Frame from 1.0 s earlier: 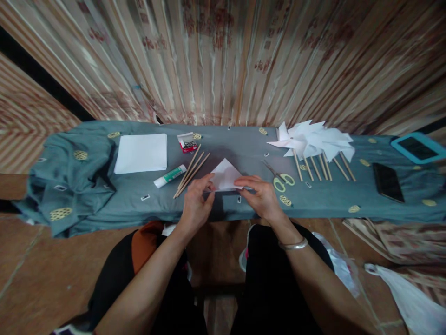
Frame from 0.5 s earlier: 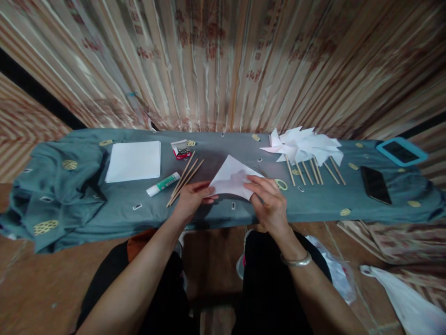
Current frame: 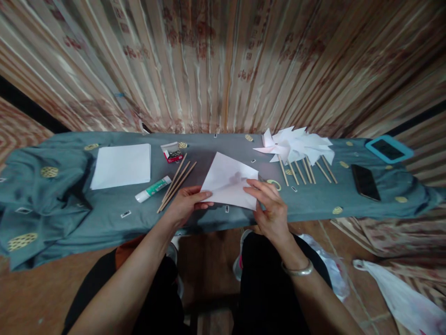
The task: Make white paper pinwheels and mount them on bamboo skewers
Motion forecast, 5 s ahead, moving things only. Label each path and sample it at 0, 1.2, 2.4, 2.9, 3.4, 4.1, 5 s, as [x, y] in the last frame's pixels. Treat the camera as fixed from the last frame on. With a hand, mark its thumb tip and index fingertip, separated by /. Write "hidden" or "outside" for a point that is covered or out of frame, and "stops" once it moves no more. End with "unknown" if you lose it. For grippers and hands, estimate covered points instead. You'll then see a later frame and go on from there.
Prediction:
creased white paper square: [229, 181] [227, 163] [231, 172] [230, 177] [230, 181] [230, 184] [200, 165]
green-handled scissors: [270, 183] hidden hidden [255, 187] [259, 180] [257, 180] [238, 193]
left hand: [216, 195]/[213, 192] [211, 174]/[208, 170] [212, 178]/[211, 178] [211, 181]/[210, 181] [211, 184]/[210, 184] [212, 182]/[210, 183] [191, 170]/[190, 163]
right hand: [257, 198]/[242, 191] [257, 191]/[258, 184] [241, 193]/[243, 190] [246, 186]/[248, 186] [260, 177]/[250, 179] [243, 184]/[247, 182] [235, 198]/[228, 193]

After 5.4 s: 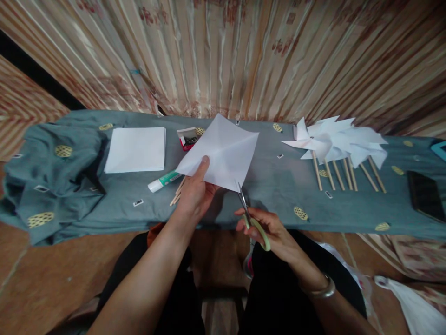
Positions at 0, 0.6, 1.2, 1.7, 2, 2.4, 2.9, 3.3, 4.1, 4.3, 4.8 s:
creased white paper square: [220, 154] [222, 153] [221, 153] [221, 154] [222, 154] [223, 154] [230, 160] [232, 167] [231, 156] stops
left hand: [208, 157]/[207, 150] [210, 158]/[211, 152] [210, 160]/[211, 153] [210, 160]/[210, 153] [210, 160]/[210, 153] [210, 160]/[210, 152] [219, 162]/[214, 150] [218, 159]/[219, 151] [214, 154]/[213, 149] stops

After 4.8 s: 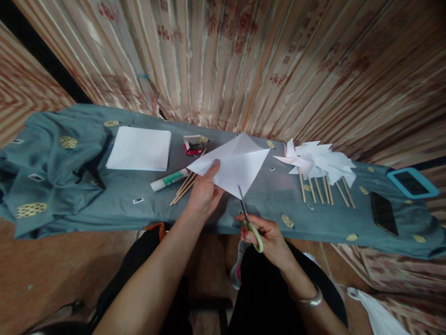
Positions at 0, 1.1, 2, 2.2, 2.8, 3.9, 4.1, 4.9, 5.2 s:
left hand: [219, 161]/[218, 156] [221, 162]/[222, 160] [222, 163]/[223, 161] [223, 163]/[222, 160] [223, 164]/[222, 160] [225, 164]/[223, 162] [225, 165]/[225, 163] stops

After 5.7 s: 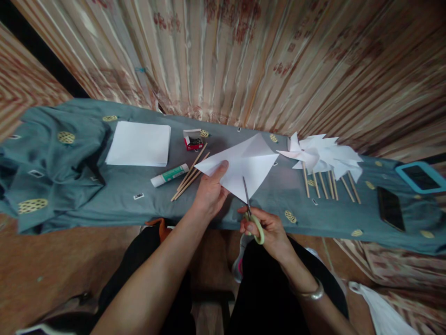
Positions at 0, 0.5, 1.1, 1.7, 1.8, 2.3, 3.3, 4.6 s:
left hand: [230, 161]/[228, 158] [232, 163]/[230, 160] [232, 163]/[231, 162] [235, 165]/[232, 163] [235, 165]/[232, 163] [235, 166]/[232, 164] [235, 167]/[233, 166] [237, 168]/[236, 168]

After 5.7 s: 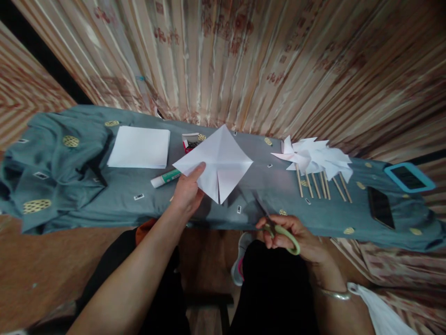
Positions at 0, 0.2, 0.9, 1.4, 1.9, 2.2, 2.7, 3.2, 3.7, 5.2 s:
creased white paper square: [216, 163] [227, 180] [259, 179] [237, 174] [212, 161] [204, 156] [211, 159] [215, 157] stops
green-handled scissors: [272, 226] [299, 194] [291, 184] [270, 183] [249, 197] [243, 214] [239, 216] stops
left hand: [206, 165]/[206, 159] [219, 175]/[217, 170] [226, 176]/[231, 173] [240, 185]/[234, 178] [205, 168]/[200, 161] [197, 162]/[194, 160] [202, 165]/[198, 161] [214, 176]/[204, 159] stops
right hand: [271, 240]/[257, 227] [279, 207]/[284, 194] [269, 191]/[279, 186] [251, 190]/[259, 181] [237, 204]/[238, 199] [234, 229]/[236, 219] [230, 231]/[232, 225] [232, 221]/[231, 220] [232, 223]/[230, 222] [230, 223]/[230, 222]

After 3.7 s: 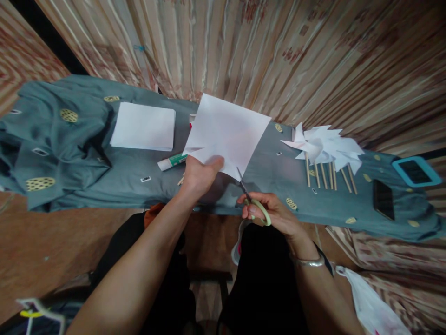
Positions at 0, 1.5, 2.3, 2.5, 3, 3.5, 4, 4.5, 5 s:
creased white paper square: [226, 135] [227, 136] [226, 139] [226, 139] [225, 139] [226, 140] [230, 142] [228, 142] [233, 144]
left hand: [224, 158]/[215, 141] [224, 159]/[217, 142] [224, 159]/[217, 146] [224, 159]/[218, 147] [224, 159]/[218, 146] [224, 159]/[219, 150] [228, 161]/[220, 144] [227, 160]/[217, 143] [230, 163]/[221, 145]

